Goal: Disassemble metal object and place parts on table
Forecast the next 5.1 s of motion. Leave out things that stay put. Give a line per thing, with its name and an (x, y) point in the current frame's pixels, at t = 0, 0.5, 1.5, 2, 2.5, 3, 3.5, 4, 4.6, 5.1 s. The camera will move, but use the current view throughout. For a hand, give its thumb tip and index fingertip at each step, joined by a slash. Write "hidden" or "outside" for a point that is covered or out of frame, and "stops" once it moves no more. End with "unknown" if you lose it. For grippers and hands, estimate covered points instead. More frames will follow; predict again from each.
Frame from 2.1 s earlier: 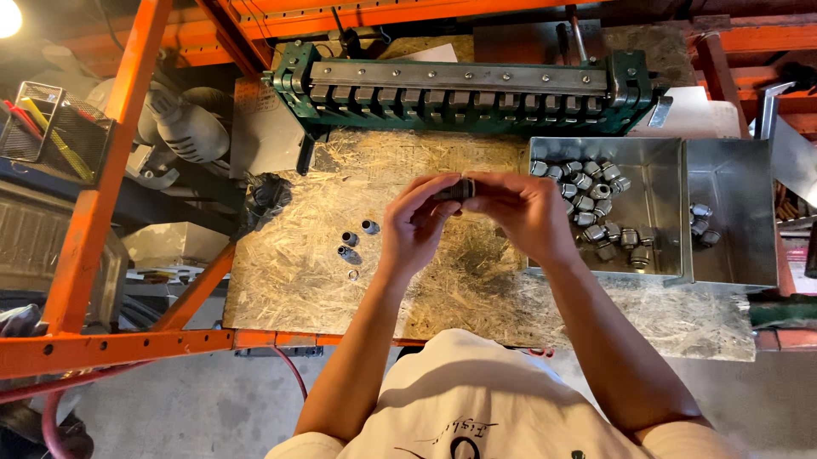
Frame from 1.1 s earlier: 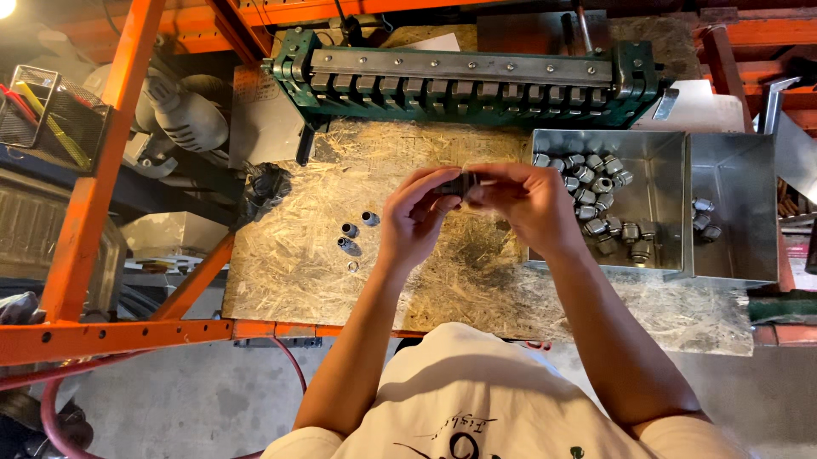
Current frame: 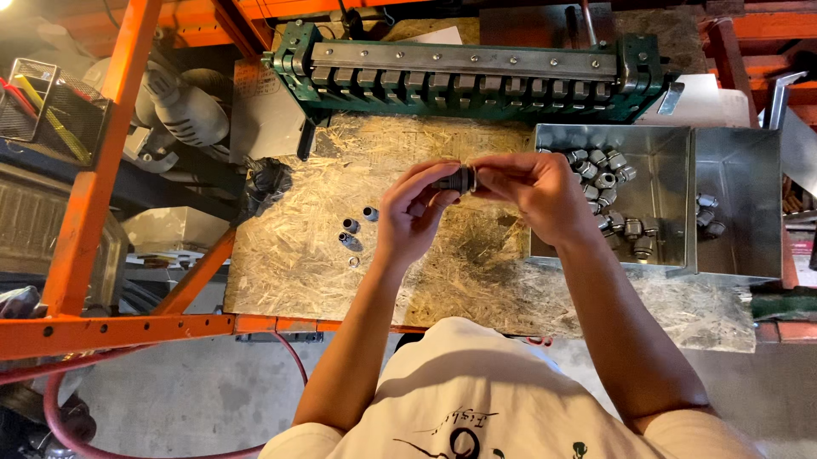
gray threaded fitting body: (453, 180) (452, 180) (448, 180) (449, 178) (388, 196) (381, 215) (377, 228) stops
thin metal lock nut: (471, 180) (467, 178) (464, 180) (474, 182) (450, 197) (436, 216) (420, 221) (414, 218) (427, 247) (385, 258)
left hand: (455, 191)/(454, 166) (456, 191)/(455, 166) (451, 192)/(449, 167) (453, 189)/(450, 163) (405, 201)/(393, 186) (375, 231)/(373, 230) (378, 232)/(371, 226) (384, 241)/(368, 226) (435, 246)/(434, 238) (383, 258)/(380, 258)
right hand: (481, 174)/(473, 166) (469, 183)/(466, 170) (467, 189)/(467, 171) (471, 195)/(471, 167) (462, 207)/(468, 177) (461, 224)/(460, 201) (448, 230)/(446, 211) (444, 230)/(441, 211) (439, 250)/(435, 232) (477, 240)/(478, 222)

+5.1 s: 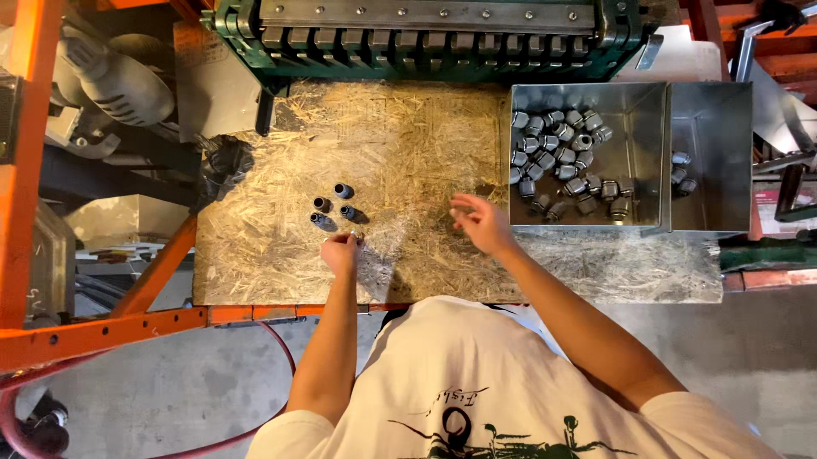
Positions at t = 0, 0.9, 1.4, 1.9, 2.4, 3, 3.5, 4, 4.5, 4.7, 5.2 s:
gray threaded fitting body: (527, 189) (527, 189) (526, 187) (522, 166) (463, 163) (445, 169) (451, 173) (457, 170) stops
gray domed cap nut: (527, 187) (527, 187) (525, 186) (518, 163) (450, 161) (433, 169) (437, 173) stops
thin metal lock nut: hidden hidden hidden hidden (474, 162) (457, 167) (461, 169) (468, 166) (468, 160) (467, 160) (460, 164)
left hand: (356, 236)/(354, 235) (356, 246)/(356, 233) (441, 248)/(442, 245) (454, 224)/(455, 217) (453, 174)/(453, 139) (437, 180)/(434, 151) (445, 181)/(445, 155) (435, 172)/(442, 156) (447, 181)/(448, 143) (450, 186)/(449, 136) (449, 185)/(446, 147)
right hand: (452, 213)/(452, 194) (510, 202)/(511, 192) (515, 195)/(537, 188) (511, 175)/(528, 155) (459, 183)/(464, 138) (452, 181)/(452, 149) (452, 184)/(452, 154) (464, 181)/(464, 152) (461, 176)/(462, 142) (457, 175)/(459, 143) (458, 180)/(457, 148)

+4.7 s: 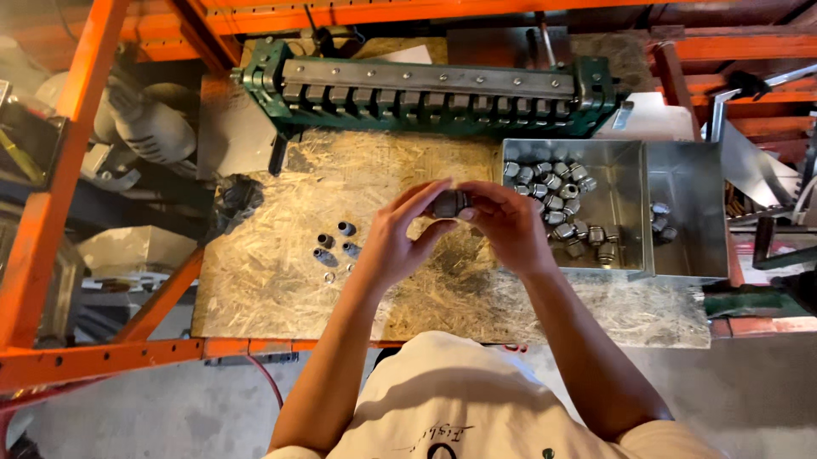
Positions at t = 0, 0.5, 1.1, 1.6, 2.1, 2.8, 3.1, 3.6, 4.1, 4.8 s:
gray threaded fitting body: (461, 203) (455, 206) (460, 199) (459, 196) (458, 198) (456, 200) (463, 192) (466, 181) (461, 188) (469, 192)
gray domed cap nut: (444, 204) (442, 205) (448, 201) (444, 196) (443, 198) (440, 200) (445, 196) (448, 183) (442, 192) (361, 208)
thin metal lock nut: (467, 201) (461, 205) (465, 198) (464, 195) (463, 197) (461, 200) (470, 191) (472, 181) (467, 188) (482, 192)
left hand: (453, 223)/(453, 178) (452, 222)/(450, 188) (448, 219)/(452, 182) (450, 211)/(445, 172) (445, 218)/(445, 184) (447, 212)/(441, 185) (447, 214)/(452, 175) (453, 193)/(449, 168) (453, 206)/(453, 174) (369, 215)/(365, 196)
right hand: (458, 214)/(460, 186) (459, 219)/(459, 190) (466, 210)/(464, 184) (463, 209)/(461, 182) (460, 211)/(459, 186) (457, 212)/(456, 185) (468, 201)/(468, 173) (466, 197)/(467, 167) (461, 201)/(462, 172) (476, 202)/(480, 178)

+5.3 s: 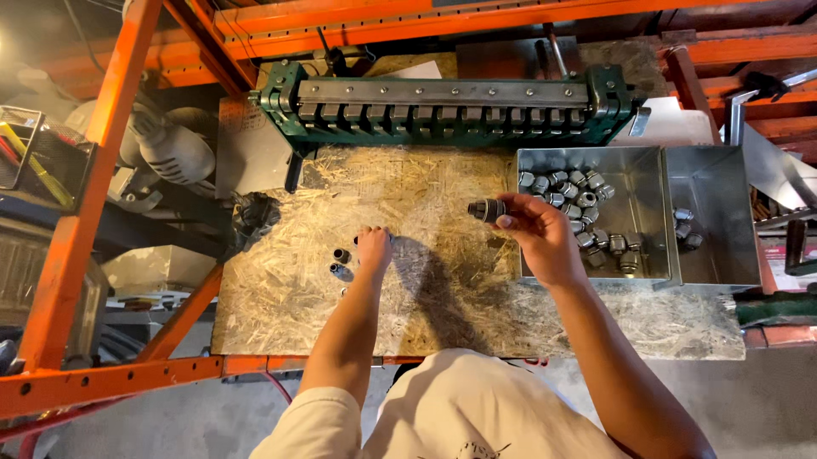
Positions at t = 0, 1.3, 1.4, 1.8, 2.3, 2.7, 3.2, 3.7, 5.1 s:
gray threaded fitting body: (486, 210) (453, 208) (452, 207) (451, 209) (447, 209) stops
thin metal lock nut: (499, 210) (469, 206) (469, 205) (466, 207) stops
left hand: (387, 239)/(386, 234) (465, 221)/(460, 191) (465, 219)/(458, 189) (461, 221)/(457, 194) (456, 221)/(450, 190) stops
right hand: (497, 222)/(498, 200) (470, 219)/(473, 193) (470, 216)/(472, 194) (471, 213)/(464, 197) (471, 212)/(467, 196) (474, 210)/(466, 197) (469, 214)/(465, 196) (465, 228)/(469, 203) (463, 217)/(460, 191)

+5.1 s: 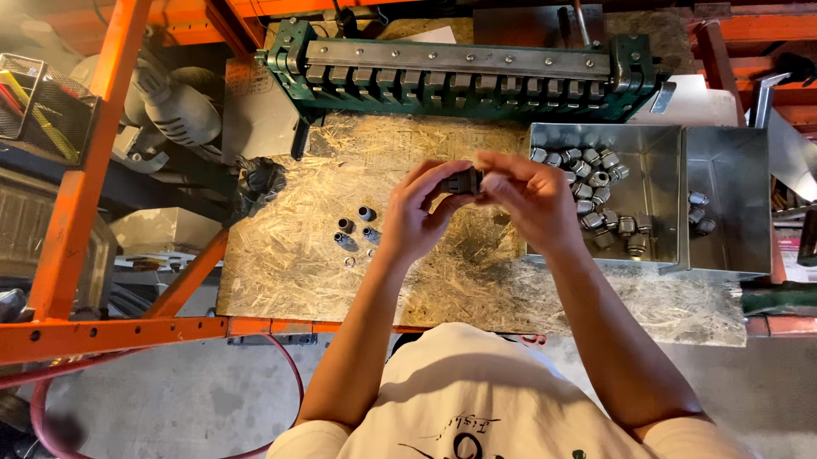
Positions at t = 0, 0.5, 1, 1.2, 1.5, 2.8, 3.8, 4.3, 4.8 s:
gray threaded fitting body: (461, 182) (457, 181) (461, 180) (464, 179) (462, 179) (454, 175) (396, 232) stops
thin metal lock nut: (479, 181) (473, 180) (480, 179) (484, 178) (481, 177) (483, 180) (482, 190) (468, 197) (437, 244)
left hand: (471, 196)/(467, 164) (468, 196)/(463, 165) (471, 194)/(468, 162) (472, 193)/(469, 161) (474, 191)/(471, 160) (461, 191)/(462, 163) (402, 237)/(391, 226) (406, 239)/(388, 220) (438, 240)/(437, 234)
right hand: (479, 188)/(477, 160) (475, 193)/(478, 173) (480, 188)/(478, 165) (481, 182)/(480, 151) (481, 179)/(478, 165) (479, 185)/(482, 167) (474, 202)/(483, 178) (461, 209)/(466, 188) (444, 242)/(436, 227)

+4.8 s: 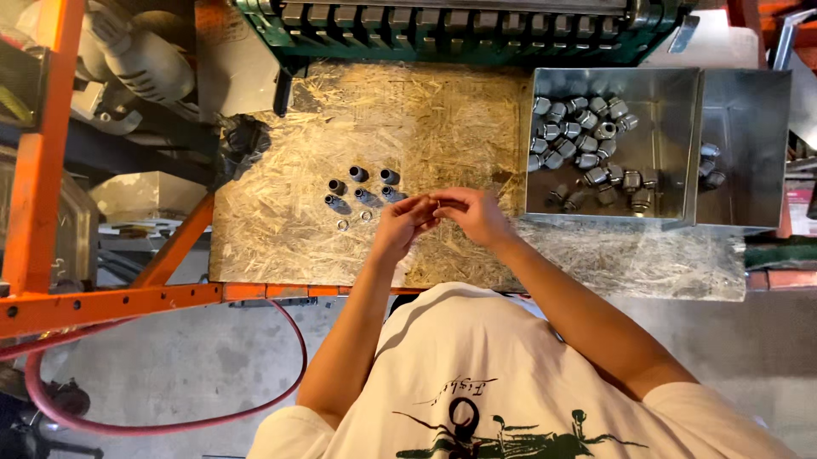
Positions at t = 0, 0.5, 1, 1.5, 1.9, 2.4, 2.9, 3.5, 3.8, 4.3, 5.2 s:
thin metal lock nut: (433, 207) (395, 225) (395, 223) (395, 221) (395, 219) (395, 219) hidden hidden hidden hidden hidden
gray fitting with cap and lock nut: (573, 200) (573, 200) (573, 200) (555, 190) (537, 180) (512, 167) (462, 121) (456, 114) (460, 116) (467, 120) (470, 118)
left hand: (434, 202)/(433, 195) (397, 220)/(395, 215) (396, 215)/(392, 214) (418, 227)/(410, 215) (442, 236)/(440, 231) (475, 175)/(480, 166) (460, 130)/(453, 99) (460, 126)/(452, 83) (460, 131)/(460, 95) (460, 130)/(460, 103) (453, 125)/(452, 89)
right hand: (440, 204)/(431, 189) (462, 213)/(460, 193) (494, 218)/(492, 215) (549, 204)/(563, 182) (554, 206)/(572, 193) (506, 182)/(522, 129) (470, 151)/(470, 86) (476, 120)/(475, 82) (467, 127)/(470, 94) (476, 133)/(485, 92) (486, 136)/(493, 96)

